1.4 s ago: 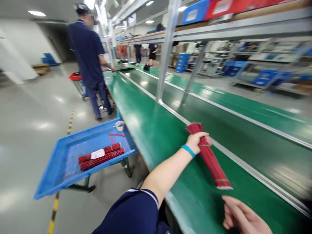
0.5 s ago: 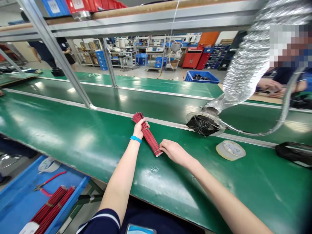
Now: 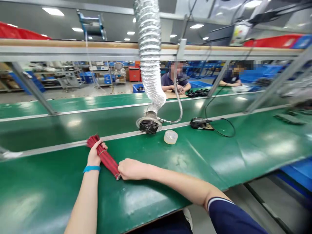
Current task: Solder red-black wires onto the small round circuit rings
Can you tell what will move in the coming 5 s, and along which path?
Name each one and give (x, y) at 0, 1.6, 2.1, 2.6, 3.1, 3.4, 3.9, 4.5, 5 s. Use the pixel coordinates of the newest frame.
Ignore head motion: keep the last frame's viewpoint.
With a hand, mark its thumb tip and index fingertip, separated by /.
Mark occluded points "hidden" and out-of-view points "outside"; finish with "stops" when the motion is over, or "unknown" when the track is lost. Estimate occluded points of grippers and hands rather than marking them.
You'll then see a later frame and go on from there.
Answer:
bundle of red-black wires: (104, 157) (109, 154) (110, 157) (107, 157) (109, 157) (110, 156) (112, 160) (108, 161) (102, 158)
thin rubber band: (117, 174) hidden hidden hidden (123, 165) (124, 164) (124, 173) (114, 176) hidden
right hand: (120, 175)/(123, 172) (114, 165)/(121, 160) (97, 156)/(98, 153) (116, 171)/(116, 166) (109, 154)/(110, 157) (110, 155)/(112, 156) (118, 164)/(120, 165) (123, 172)/(124, 174) (137, 174)/(138, 179)

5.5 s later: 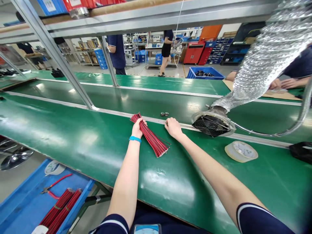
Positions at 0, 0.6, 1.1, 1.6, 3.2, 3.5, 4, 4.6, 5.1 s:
bundle of red-black wires: (149, 136) (151, 137) (150, 136) (151, 138) (131, 139) (131, 138) (130, 139) (134, 142) (134, 142)
pair of small round circuit rings: (165, 114) (165, 114) (165, 114) (145, 109) (219, 178) (214, 178) (207, 178) (209, 166) (285, 174)
left hand: (143, 117)/(141, 119) (144, 117)/(142, 120) (143, 117)/(142, 120) (143, 117)/(142, 120) (117, 121)/(118, 126) (119, 123)/(117, 126) (116, 125)/(113, 128) (119, 128)/(105, 122) (221, 232)/(229, 203)
right hand: (167, 123)/(167, 123) (168, 123)/(168, 124) (167, 111)/(169, 110) (147, 112)/(148, 111) (186, 158)/(189, 147) (185, 157)/(188, 147) (186, 160)/(187, 148) (180, 154)/(182, 145) (221, 150)/(222, 145)

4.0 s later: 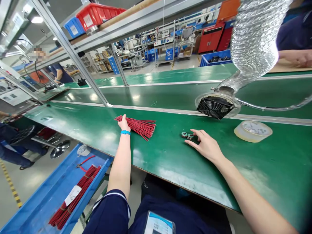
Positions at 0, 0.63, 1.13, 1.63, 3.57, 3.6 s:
pair of small round circuit rings: (187, 136) (194, 133) (250, 127) (283, 124) hidden hidden
left hand: (126, 115)/(123, 117) (127, 116)/(115, 111) (216, 198)/(229, 176) (215, 142)/(218, 130) (276, 133)/outside (276, 133)/outside
right hand: (186, 140)/(190, 131) (182, 137)/(185, 129) (223, 129)/(226, 125) (241, 127)/(244, 124) outside outside

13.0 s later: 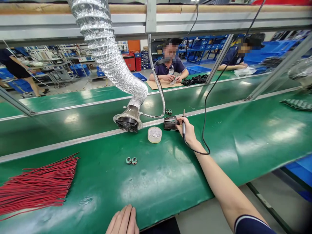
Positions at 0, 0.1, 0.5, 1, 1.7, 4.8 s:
pair of small round circuit rings: (169, 112) (169, 112) (169, 112) (169, 112) (169, 112) (112, 121)
soldering iron with black cord: (184, 127) (183, 127) (178, 129) (180, 132) (177, 131) (184, 128)
black soldering iron stand: (172, 124) (171, 124) (166, 127) (167, 127) (164, 128) (169, 129)
roll of clear tape: (155, 135) (155, 135) (155, 135) (155, 135) (150, 129) (152, 130)
right hand: (176, 125)/(178, 120) (176, 126)/(177, 121) (173, 128)/(172, 122) (173, 129)/(174, 124) (169, 130)/(170, 125) (178, 127)/(180, 122)

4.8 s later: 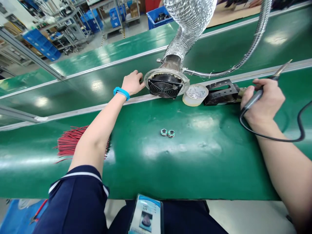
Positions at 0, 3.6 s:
pair of small round circuit rings: (141, 80) (134, 139)
left hand: (144, 82)/(142, 82) (147, 136)/(144, 120)

